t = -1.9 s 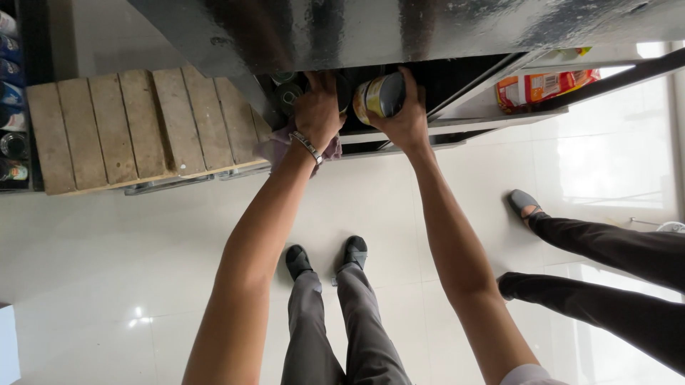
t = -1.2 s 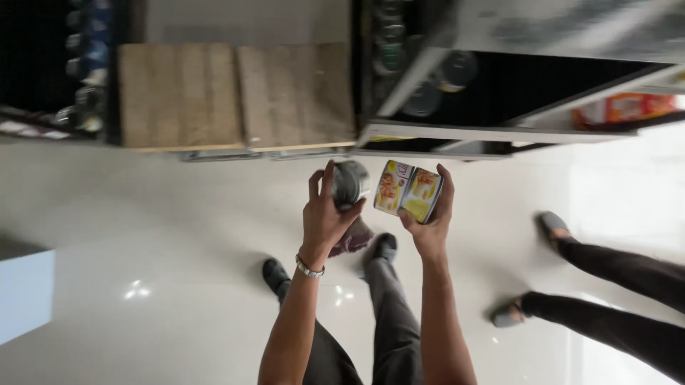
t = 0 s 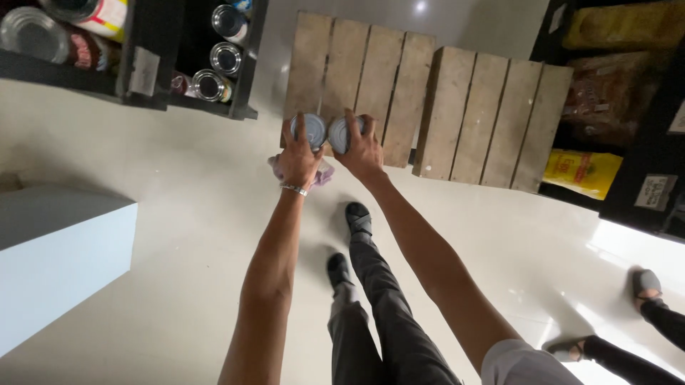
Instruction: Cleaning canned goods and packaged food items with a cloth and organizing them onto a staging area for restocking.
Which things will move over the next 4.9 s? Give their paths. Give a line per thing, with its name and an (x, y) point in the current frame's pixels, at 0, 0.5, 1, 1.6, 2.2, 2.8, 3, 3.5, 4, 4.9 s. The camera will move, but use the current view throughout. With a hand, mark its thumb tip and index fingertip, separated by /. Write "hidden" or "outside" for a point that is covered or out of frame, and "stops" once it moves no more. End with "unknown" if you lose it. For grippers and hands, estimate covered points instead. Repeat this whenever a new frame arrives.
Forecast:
purple cleaning cloth: (319, 174) (328, 179) (341, 192) (455, 280) (546, 333) (596, 174) (588, 140) (569, 131) (577, 127) (582, 130)
wide yellow and white can: (308, 130) (484, 206) stops
wide yellow-label can: (512, 186) (497, 186) stops
wide yellow-label can: (342, 135) (391, 95) (297, 127) stops
wide yellow and white can: outside outside outside outside outside outside outside (682, 86) outside outside
wide can with green-marked lid: hidden hidden hidden hidden (480, 21) (480, 21) (480, 21) outside outside outside
wide silver-lid can: (534, 36) (534, 36) (534, 36) (534, 36) (534, 36) (534, 36) (534, 36) outside outside outside
left hand: (323, 145)/(301, 112) (327, 153)/(297, 120) (328, 167)/(319, 159) (466, 304)/(453, 284) (534, 321)/(569, 297) outside/(681, 127) outside (669, 110)/(652, 65) (683, 102)/(649, 56) (677, 92)/(654, 46)
right hand: (337, 150)/(350, 107) (376, 112)/(402, 70) (356, 153)/(379, 116) (467, 292)/(455, 275) (625, 299)/(609, 273) outside outside outside outside (675, 61)/outside

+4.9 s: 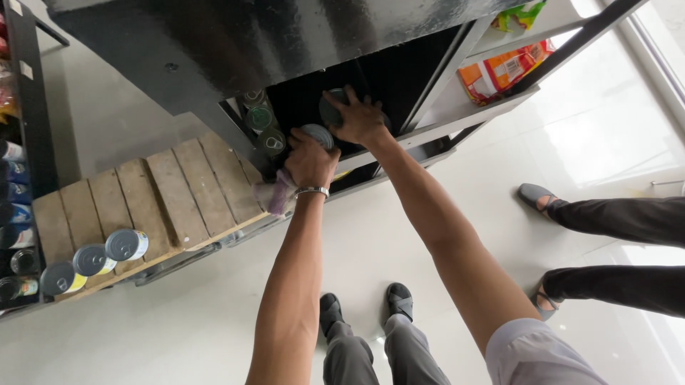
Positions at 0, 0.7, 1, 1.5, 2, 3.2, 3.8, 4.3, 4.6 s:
purple cleaning cloth: (276, 195) (347, 198) (334, 240) (300, 300) outside (70, 299) (77, 242) (123, 243) (121, 244)
wide yellow and white can: (316, 138) (322, 149) (309, 188) (279, 247) (210, 331) (45, 249) (103, 203) (105, 213) (109, 213)
wide can with green-marked lid: (335, 106) (327, 104) (341, 100) (381, 176) (311, 290) (113, 218) (148, 187) (147, 207) (147, 207)
wide silver-lid can: (382, 122) (374, 123) (393, 125) (376, 210) (332, 300) (205, 190) (206, 169) (196, 190) (205, 199)
left hand: (336, 151)/(293, 129) (355, 170)/(288, 140) (336, 212)/(275, 177) (310, 266)/(252, 227) (256, 331)/(184, 293) (78, 263)/(29, 239) (130, 214)/(101, 194) (125, 219)/(105, 203) (124, 220)/(109, 204)
right hand: (336, 129)/(325, 94) (333, 128)/(326, 95) (336, 122)/(340, 87) (358, 205)/(392, 169) (295, 326)/(318, 279) (116, 242)/(89, 218) (157, 198)/(135, 186) (159, 178)/(143, 170) (166, 189)/(158, 188)

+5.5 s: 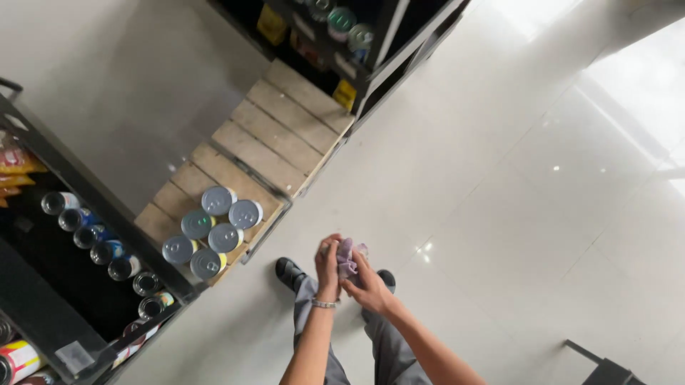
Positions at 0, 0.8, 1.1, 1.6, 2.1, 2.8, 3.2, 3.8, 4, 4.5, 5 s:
purple cleaning cloth: (347, 258) (348, 201) (321, 111) (291, 23) (297, 22) (258, 83) (146, 191) (155, 206) (158, 203) (159, 211) (134, 197)
small pull-tab can: hidden (359, 22) (359, 22) (345, 19) (349, 22) (256, 62) (124, 181) (140, 194) (139, 192) (142, 193) (131, 189)
small pull-tab can: hidden (373, 40) (373, 40) (373, 40) (367, 40) (283, 74) (150, 175) (160, 186) (160, 183) (160, 183) (186, 200)
small green-lid can: (340, 21) (340, 21) (340, 21) (376, 12) (377, 20) (316, 24) (169, 126) (150, 170) (144, 163) (157, 160) (146, 158)
left hand: (333, 241)/(338, 237) (345, 171)/(343, 192) (326, 89)/(324, 75) (351, 19)/outside (358, 25)/(367, 1) (270, 61)/(254, 26) (144, 169)/(119, 157) (151, 184)/(133, 176) (155, 185)/(136, 176) (157, 187)/(144, 180) (125, 175)/(96, 170)
right hand: (344, 283)/(348, 246) (358, 202)/(363, 167) (359, 84)/(378, 45) (357, 27)/outside (366, 34)/(381, 13) (315, 50)/(330, 21) (179, 138)/(179, 117) (162, 183)/(158, 168) (159, 185)/(148, 162) (180, 174)/(164, 155) (189, 168)/(174, 129)

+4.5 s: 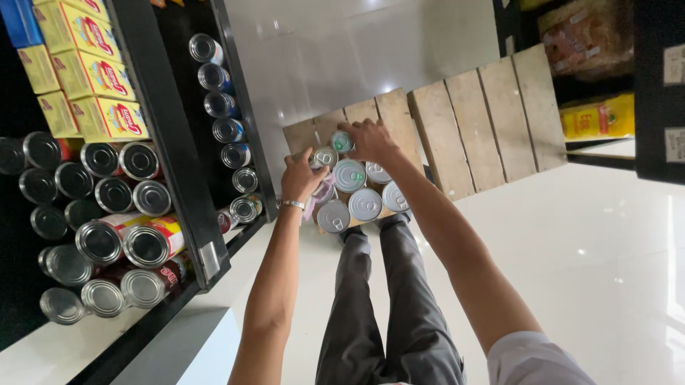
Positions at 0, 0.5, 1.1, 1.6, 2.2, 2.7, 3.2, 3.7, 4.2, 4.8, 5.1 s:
purple cleaning cloth: (319, 197) (331, 198) (571, 186) (679, 40) outside outside (393, 160) (369, 159) (350, 154) (625, 369) (639, 372)
small pull-tab can: (299, 161) (323, 175) (373, 202) stops
small pull-tab can: (323, 159) (350, 194) stops
small green-lid can: (342, 141) (374, 168) stops
small green-lid can: outside outside outside outside outside (648, 44) (379, 123) (363, 137) (412, 154) stops
small green-lid can: outside outside outside outside outside outside (468, 122) (427, 140) (524, 206) stops
small green-lid can: outside outside outside outside outside outside (582, 118) (517, 144) (473, 161) stops
left hand: (328, 171)/(311, 151) (333, 171)/(300, 149) (598, 167)/(575, 108) outside outside outside (404, 140)/(405, 101) (380, 145)/(381, 120) (354, 132)/(341, 107) outside/(652, 361) outside/(672, 384)
right hand: (348, 157)/(339, 129) (392, 179)/(399, 129) (650, 177)/(678, 159) outside outside outside (443, 144)/(437, 118) (408, 157)/(397, 139) (419, 163)/(430, 129) (552, 377)/(556, 357) (572, 371)/(576, 362)

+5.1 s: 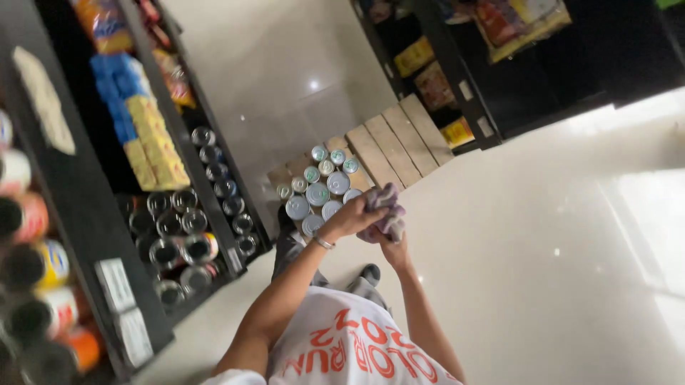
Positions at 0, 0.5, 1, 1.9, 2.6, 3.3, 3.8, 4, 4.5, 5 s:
purple cleaning cloth: (384, 214) (371, 180) (387, 118) (372, 13) outside outside outside outside outside (445, 33)
bunch of blue and orange noodle packets: outside outside outside outside outside outside (485, 4) (484, 1) (488, 0) (438, 94)
left hand: (386, 213)/(382, 203) (366, 170)/(369, 159) (380, 106)/(385, 99) outside/(379, 11) outside outside outside outside outside (448, 59)/(467, 63)
right hand: (371, 235)/(375, 232) (356, 194)/(362, 187) (368, 136)/(382, 128) (360, 11)/(380, 5) outside outside outside outside outside (450, 74)/(453, 104)

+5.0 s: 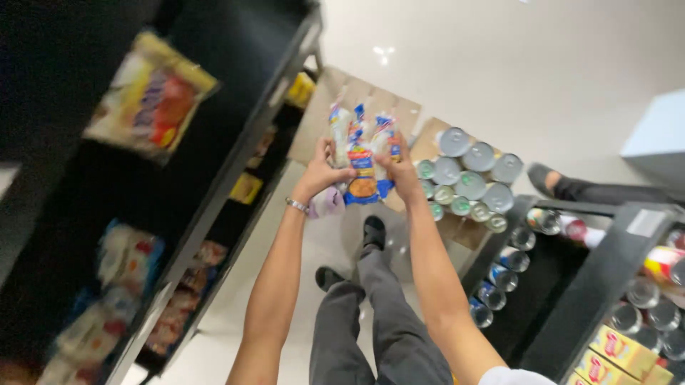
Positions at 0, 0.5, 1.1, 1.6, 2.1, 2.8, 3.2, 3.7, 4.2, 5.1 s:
purple cleaning cloth: (325, 201) (375, 173) (401, 173) (401, 179) (434, 160) (367, 194) (215, 322) (114, 322) (136, 309) (129, 313)
bunch of blue and orange noodle packets: (362, 156) (403, 156) (414, 139) (418, 136) (384, 118) stops
white and blue noodle packet: (128, 257) (128, 257) (128, 257) (128, 257) (128, 257) (128, 257) (128, 257) (128, 257) (128, 206) (132, 210)
left hand: (359, 172)/(335, 148) (405, 157)/(388, 136) (410, 145)/(405, 127) (405, 153)/(408, 133) (423, 147)/(418, 134) (385, 203)/(355, 179) (201, 328)/(196, 325) (81, 316)/(81, 326) (118, 286)/(111, 289) (120, 291)/(108, 294)
right hand: (372, 156)/(394, 125) (411, 153)/(429, 141) (420, 147)/(438, 130) (421, 143)/(439, 132) (423, 160)/(440, 151) (396, 188)/(384, 189) (241, 283)/(228, 261) (132, 252)/(105, 223) (138, 248)/(105, 228) (128, 231)/(125, 216)

